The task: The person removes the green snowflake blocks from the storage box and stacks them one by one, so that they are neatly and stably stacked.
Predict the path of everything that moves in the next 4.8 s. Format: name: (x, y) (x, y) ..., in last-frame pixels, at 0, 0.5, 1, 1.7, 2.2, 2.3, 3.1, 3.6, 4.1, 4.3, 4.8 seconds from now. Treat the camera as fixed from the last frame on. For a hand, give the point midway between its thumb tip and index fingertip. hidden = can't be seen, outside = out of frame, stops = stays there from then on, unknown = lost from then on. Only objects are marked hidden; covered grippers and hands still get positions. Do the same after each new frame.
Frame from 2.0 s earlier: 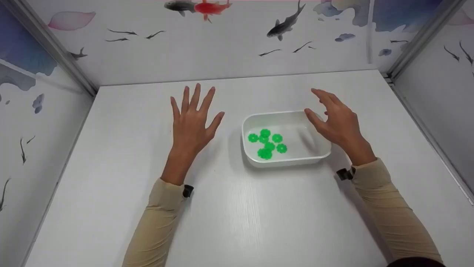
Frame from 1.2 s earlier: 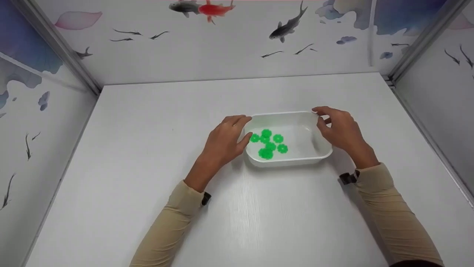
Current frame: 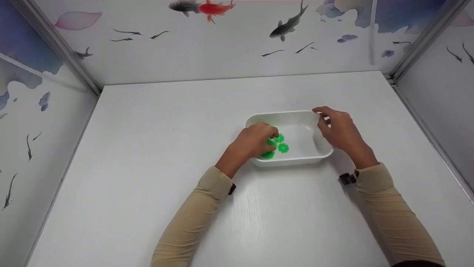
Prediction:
green snowflake block: (272, 145) (273, 145) (273, 144) (275, 139) (269, 132) (265, 130) (234, 128) (229, 139) (227, 144) stops
left hand: (279, 144) (279, 147) (280, 146) (282, 141) (277, 134) (273, 133) (243, 131) (237, 140) (235, 145) stops

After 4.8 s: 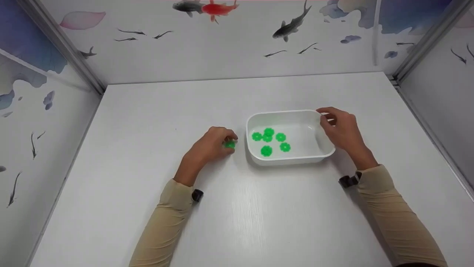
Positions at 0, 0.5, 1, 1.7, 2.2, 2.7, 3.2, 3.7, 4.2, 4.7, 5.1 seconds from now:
green snowflake block: (266, 151) (266, 151) (266, 151) (266, 151) (266, 151) (269, 150) (270, 150) (269, 149) (271, 146) (271, 139) (264, 136)
left hand: (239, 145) (249, 131) (265, 135) (277, 143) (276, 151) (274, 153) (275, 152) (275, 151) (277, 147) (279, 142) (272, 140)

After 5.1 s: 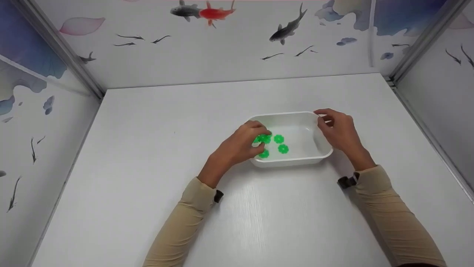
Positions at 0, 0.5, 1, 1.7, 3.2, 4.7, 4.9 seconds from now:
green snowflake block: (262, 138) (256, 139) (244, 133) (231, 142) (229, 147) stops
left hand: (270, 141) (265, 143) (252, 136) (238, 144) (236, 149) (240, 137) (247, 133)

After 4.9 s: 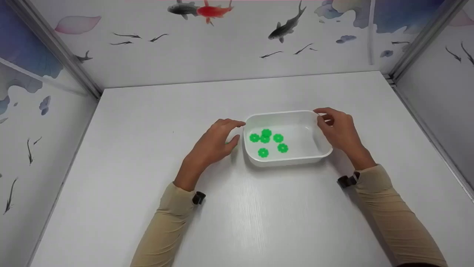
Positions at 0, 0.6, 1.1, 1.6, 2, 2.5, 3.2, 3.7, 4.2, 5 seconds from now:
left hand: (246, 132) (261, 139) (271, 142) (272, 146) (271, 152) (269, 154) (269, 152) stops

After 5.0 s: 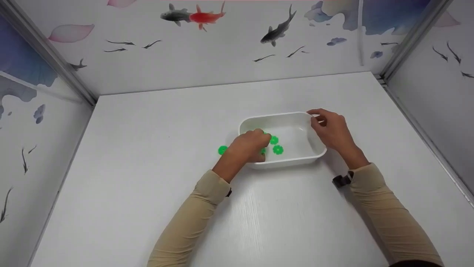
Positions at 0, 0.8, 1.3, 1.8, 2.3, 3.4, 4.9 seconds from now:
green snowflake block: (263, 151) (259, 140) (251, 138) (244, 137) (233, 135) (222, 147) (223, 150)
left hand: (266, 152) (266, 143) (259, 142) (252, 140) (241, 139) (230, 150) (232, 153)

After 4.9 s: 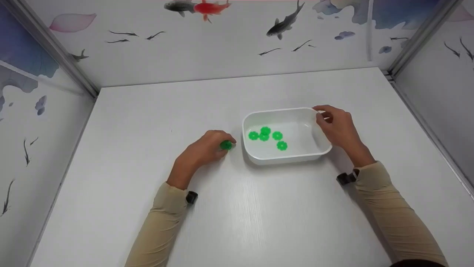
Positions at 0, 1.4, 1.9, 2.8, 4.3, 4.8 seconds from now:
left hand: (235, 148) (248, 128) (265, 128) (275, 131) (271, 136) (274, 132)

